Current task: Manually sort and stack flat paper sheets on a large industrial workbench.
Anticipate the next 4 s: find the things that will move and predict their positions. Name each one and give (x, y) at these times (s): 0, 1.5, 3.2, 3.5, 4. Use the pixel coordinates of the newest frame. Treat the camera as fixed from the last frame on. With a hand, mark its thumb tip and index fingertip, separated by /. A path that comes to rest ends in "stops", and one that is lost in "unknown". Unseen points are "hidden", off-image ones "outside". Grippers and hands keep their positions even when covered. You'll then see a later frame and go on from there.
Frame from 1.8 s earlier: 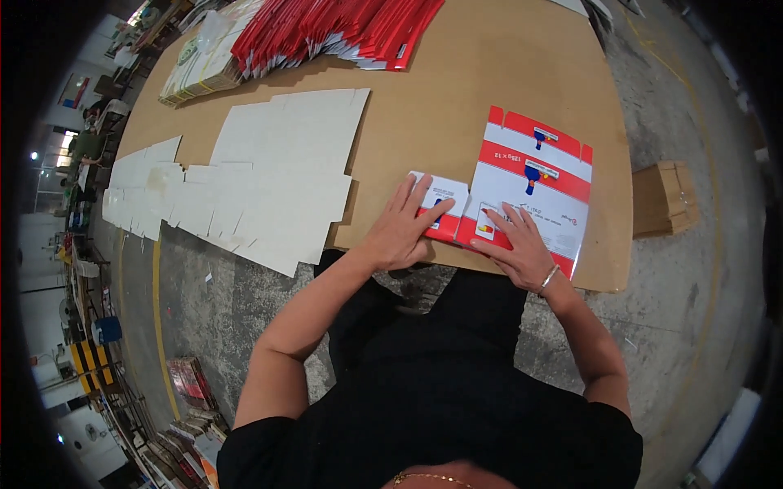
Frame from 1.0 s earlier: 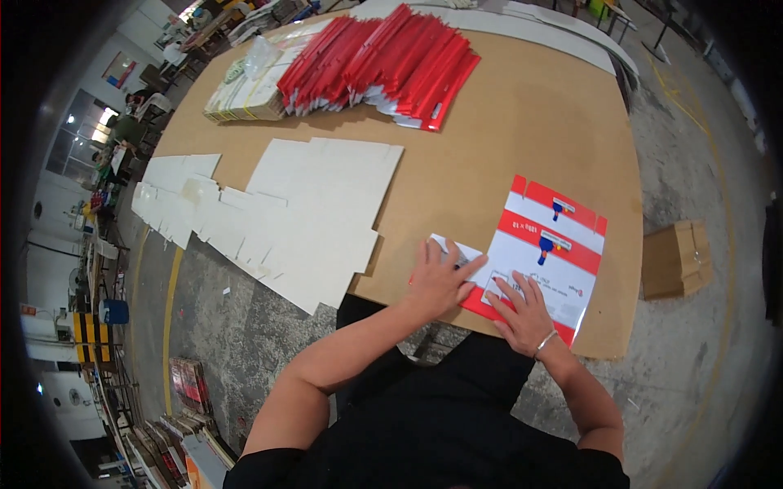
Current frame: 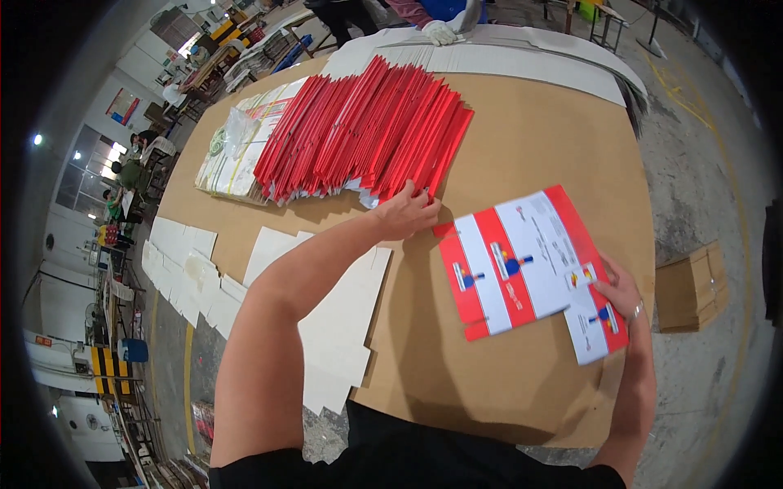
red and white printed carton blank: (535, 269) (456, 160) hidden hidden hidden
red and white printed carton blank: (333, 315) (333, 315) (513, 335) (527, 341) (524, 342)
left hand: (412, 226)/(431, 208) (426, 228)/(423, 189) (456, 404)/(466, 392) (474, 417)/(492, 408) (461, 424)/(491, 400)
right hand: (594, 284)/(595, 251) (465, 200)/(467, 180) (544, 425)/(572, 402) (496, 422)/(500, 408) (482, 446)/(489, 439)

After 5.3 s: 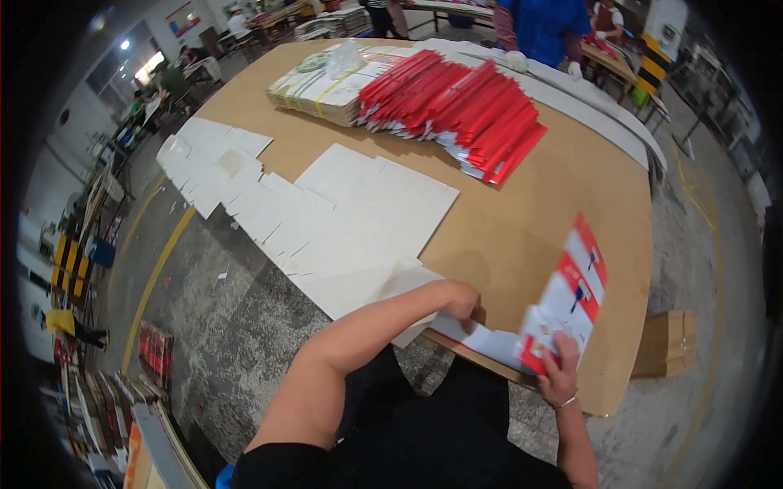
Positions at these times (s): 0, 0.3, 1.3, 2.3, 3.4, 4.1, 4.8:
red and white printed carton blank: (560, 312) (558, 332) (555, 326) (564, 321) (520, 167) (516, 154) hidden
red and white printed carton blank: (361, 232) (361, 232) (361, 232) (361, 232) (361, 232) (361, 232) (515, 334)
left hand: (461, 331)/(472, 324) (467, 341)/(474, 324) (474, 340)/(497, 318) (495, 327)/(506, 298) (467, 314)/(476, 286) (470, 307)/(471, 274) (460, 368)/(476, 339)
right hand: (528, 376)/(534, 351) (515, 374)/(526, 349) (509, 372)/(500, 353) (506, 373)/(508, 343) (513, 155)/(518, 171) (517, 305)/(512, 303) (547, 399)/(558, 374)

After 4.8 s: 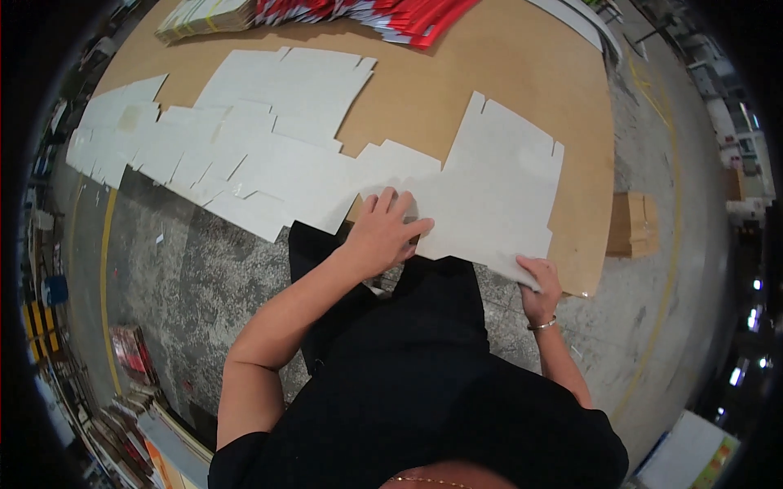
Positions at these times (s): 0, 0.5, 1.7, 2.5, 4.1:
red and white printed carton blank: (471, 208) (480, 212) (466, 176) (493, 195) (498, 196)
left hand: (414, 257)/(425, 221) (421, 246)/(443, 236) (420, 297)/(404, 272) (403, 208)/(396, 194) (412, 218)/(426, 188)
right hand: (517, 280)/(525, 251) (456, 262)/(456, 240) (467, 245)/(457, 217) (471, 254)/(468, 228) (456, 261)/(442, 238)

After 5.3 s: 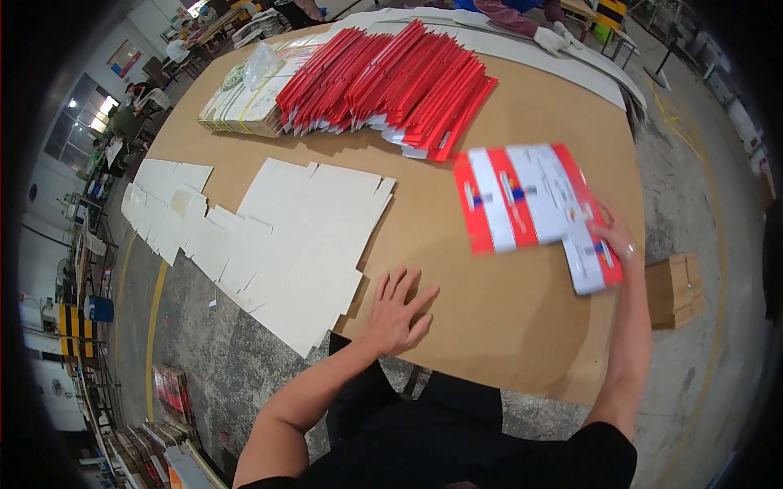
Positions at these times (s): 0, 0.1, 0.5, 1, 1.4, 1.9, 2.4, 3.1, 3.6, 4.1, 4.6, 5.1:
red and white printed carton blank: (538, 205) (530, 162) (471, 139) (471, 124) hidden hidden hidden hidden hidden hidden hidden hidden
red and white printed carton blank: (312, 251) (312, 251) (312, 251) (312, 251) (317, 256) (324, 271) (511, 316) (545, 327) (554, 347) (501, 294) (546, 303) (543, 321)
left hand: (427, 318)/(436, 289) (428, 318)/(437, 289) (420, 319)/(431, 290) (438, 307)/(444, 279) (461, 356)/(461, 325) (472, 426)/(474, 415) (457, 382)/(482, 343) (472, 352)/(494, 334) (507, 390)/(530, 365) (447, 399)/(443, 365) (435, 346)/(446, 337) (424, 344)/(433, 331)
right hand: (589, 228)/(591, 197) (562, 184)/(568, 159) (468, 130)/(484, 136) (439, 202)/(436, 193) (362, 304)/(331, 298) (383, 308)/(360, 301) (560, 389)/(560, 380) (515, 371)/(515, 357) (534, 377)/(521, 380) (497, 352)/(493, 325) (519, 372)/(521, 348) (511, 367)/(517, 334)

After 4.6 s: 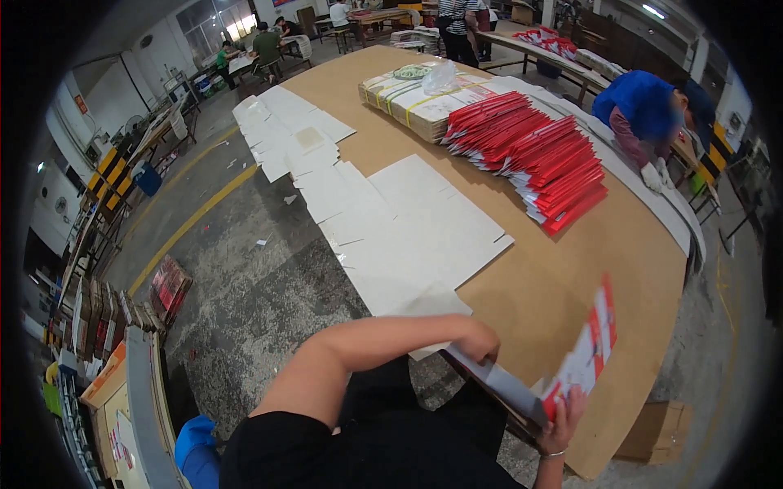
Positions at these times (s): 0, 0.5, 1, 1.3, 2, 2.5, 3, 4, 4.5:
red and white printed carton blank: (581, 363) (570, 379) (510, 342) (532, 364) (565, 381) (605, 339) (598, 265) (603, 251) (609, 268)
left hand: (477, 367)/(487, 365) (471, 361)/(484, 353) (503, 304)/(466, 264) (507, 324)/(506, 298) (499, 381)/(520, 365) (508, 357)/(526, 332) (491, 357)/(513, 340) (547, 236)/(555, 233) (547, 229)/(553, 228)
right hand: (536, 415)/(548, 392) (525, 414)/(543, 387) (531, 404)/(543, 376) (529, 410)/(537, 385) (513, 419)/(513, 397) (596, 391)/(608, 375) (620, 300)/(632, 281) (611, 275)/(619, 269) (622, 300)/(632, 287)

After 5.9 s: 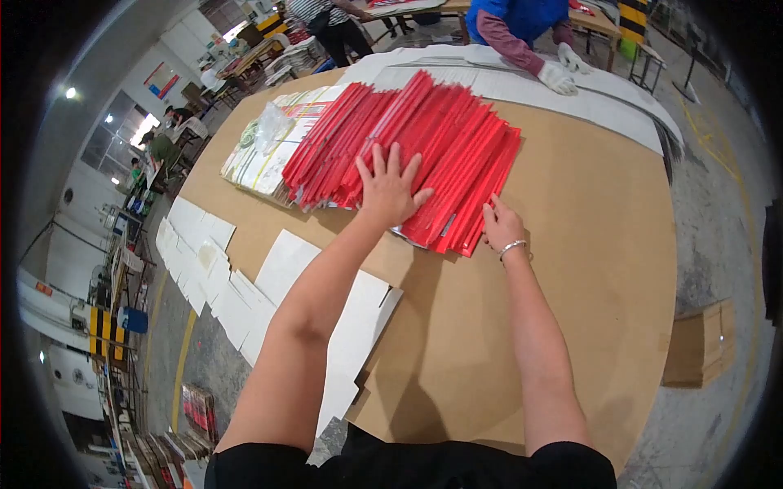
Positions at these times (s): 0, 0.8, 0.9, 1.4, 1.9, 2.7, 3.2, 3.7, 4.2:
red and white printed carton blank: (492, 196) (420, 285) (420, 285) hidden hidden hidden hidden hidden hidden
red and white printed carton blank: (343, 330) (329, 322) (334, 325) (480, 391) (536, 419) (547, 440) (509, 394) (538, 401) (540, 414)
left hand: (437, 190)/(426, 154) (382, 464)/(389, 461) (385, 474)/(392, 472) (401, 466)/(405, 440) (485, 450)/(490, 438) (481, 475)/(511, 464) outside/(443, 466) (405, 431)/(420, 422) (399, 431)/(418, 423)
right hand: (487, 206)/(494, 197) (349, 395)/(316, 390) (351, 394)/(319, 387) (504, 465)/(494, 456) (557, 467)/(582, 450) (496, 477)/(489, 478) (493, 465)/(494, 440) (492, 467)/(491, 453) (491, 459)/(491, 437)

